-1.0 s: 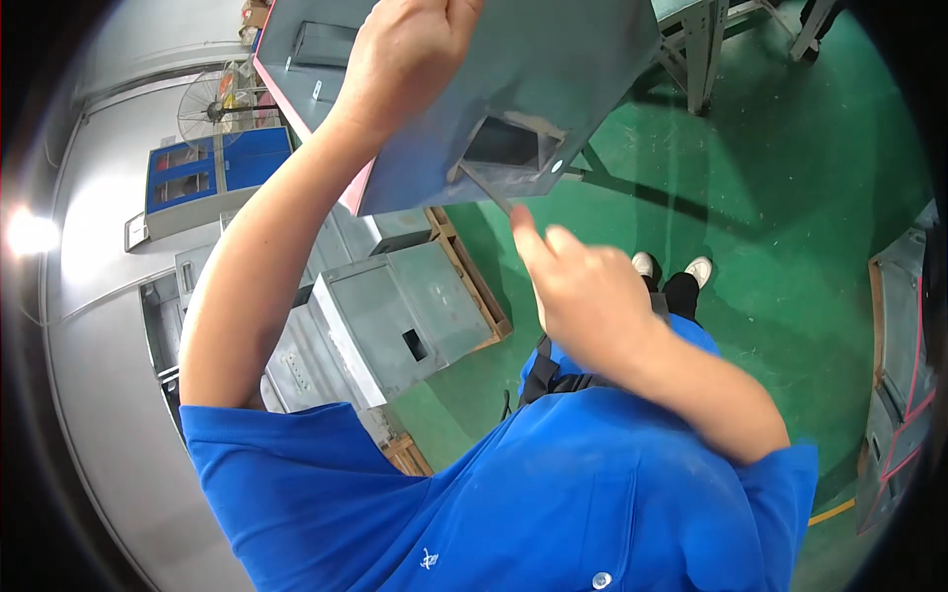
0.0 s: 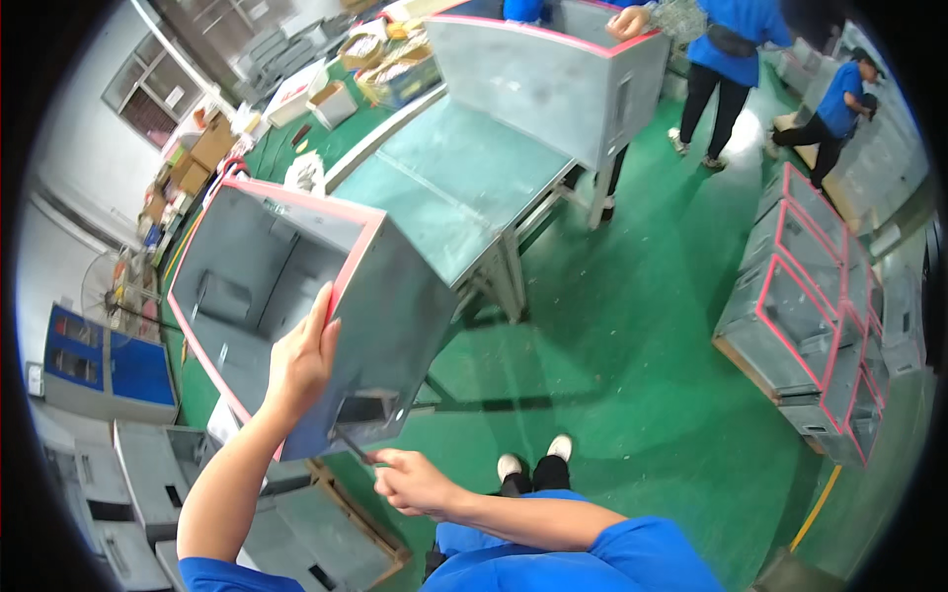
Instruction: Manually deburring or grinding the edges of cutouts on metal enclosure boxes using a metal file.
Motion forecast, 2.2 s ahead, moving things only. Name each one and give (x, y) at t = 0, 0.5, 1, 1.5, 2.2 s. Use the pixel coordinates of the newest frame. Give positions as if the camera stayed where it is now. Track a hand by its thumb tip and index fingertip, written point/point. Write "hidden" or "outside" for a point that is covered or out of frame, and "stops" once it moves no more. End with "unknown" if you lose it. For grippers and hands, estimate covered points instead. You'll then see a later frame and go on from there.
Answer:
metal hand file with red handle: (360, 451) (369, 446) (383, 450) (762, 275) hidden
left hand: (336, 325)/(328, 284) (337, 325)/(327, 286) (338, 323)/(332, 284) (338, 327)/(330, 285) (677, 322)/(687, 307)
right hand: (379, 474)/(362, 455) (386, 464)/(367, 447) (409, 470)/(393, 463) (755, 313)/(748, 306) (677, 327)/(672, 336)

